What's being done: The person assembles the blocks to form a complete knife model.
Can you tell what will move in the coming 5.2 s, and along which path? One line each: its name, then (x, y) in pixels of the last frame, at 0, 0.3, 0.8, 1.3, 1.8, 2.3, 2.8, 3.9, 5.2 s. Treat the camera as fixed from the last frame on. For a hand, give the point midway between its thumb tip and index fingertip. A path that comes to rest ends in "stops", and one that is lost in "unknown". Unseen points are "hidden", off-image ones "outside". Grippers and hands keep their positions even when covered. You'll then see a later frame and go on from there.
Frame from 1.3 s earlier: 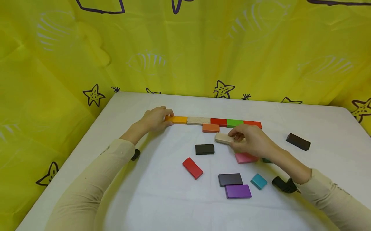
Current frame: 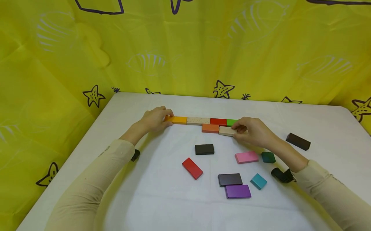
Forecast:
black block: (205, 150) (205, 150) (205, 150) (205, 150) (205, 150) (205, 150) (205, 150) (207, 143) (210, 136)
right hand: (236, 134) (236, 133) (235, 132) (234, 132) (232, 133) (223, 141) (215, 148) (216, 145) (219, 139)

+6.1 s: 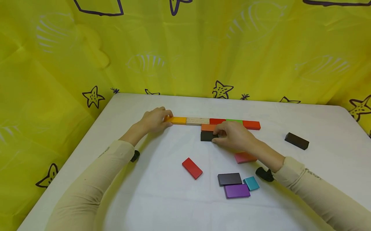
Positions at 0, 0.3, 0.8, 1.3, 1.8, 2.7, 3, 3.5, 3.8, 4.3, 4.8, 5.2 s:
pink block: (245, 158) (245, 158) (245, 158) (245, 158) (245, 158) (245, 158) (245, 158) (245, 158) (245, 158) (245, 155) (240, 147) (236, 141)
right hand: (217, 140) (217, 140) (217, 139) (217, 138) (221, 139) (238, 146) (241, 152) (246, 156) (249, 157) (248, 158) (243, 150) (239, 143)

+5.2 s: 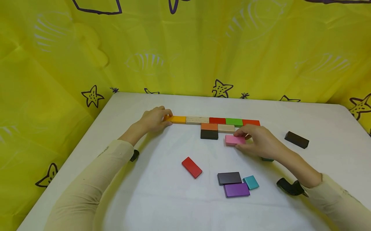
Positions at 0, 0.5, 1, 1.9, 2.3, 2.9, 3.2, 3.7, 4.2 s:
pink block: (235, 141) (231, 138) (229, 137) (228, 136) stops
right hand: (239, 142) (234, 140) (233, 139) (233, 137) (233, 138) (236, 163) (238, 175) stops

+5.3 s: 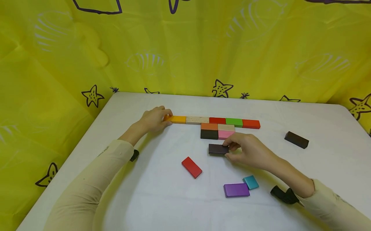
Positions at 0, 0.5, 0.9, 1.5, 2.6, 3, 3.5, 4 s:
dark gray-brown block: (219, 150) (213, 147) (211, 145) (210, 144) stops
right hand: (229, 153) (222, 149) (220, 147) (220, 146) (220, 146) (218, 145) (226, 161) (238, 178)

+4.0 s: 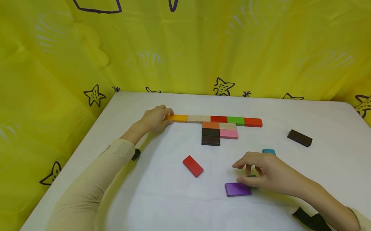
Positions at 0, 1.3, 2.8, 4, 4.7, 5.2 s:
purple block: (238, 189) (235, 185) (231, 145) (229, 141) stops
right hand: (239, 177) (244, 188) (240, 148) (240, 144) (233, 146) (213, 159)

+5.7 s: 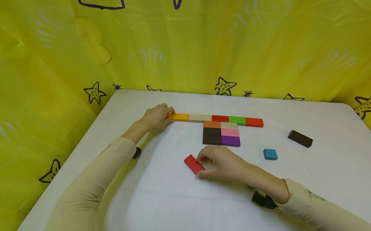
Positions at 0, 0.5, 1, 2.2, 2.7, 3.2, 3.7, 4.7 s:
red block: (194, 165) (195, 162) (199, 161) (229, 146) (244, 139) (251, 134) (250, 134) (247, 129)
right hand: (200, 171) (202, 167) (208, 164) (239, 150) (255, 144) (261, 139) (260, 137) (257, 133)

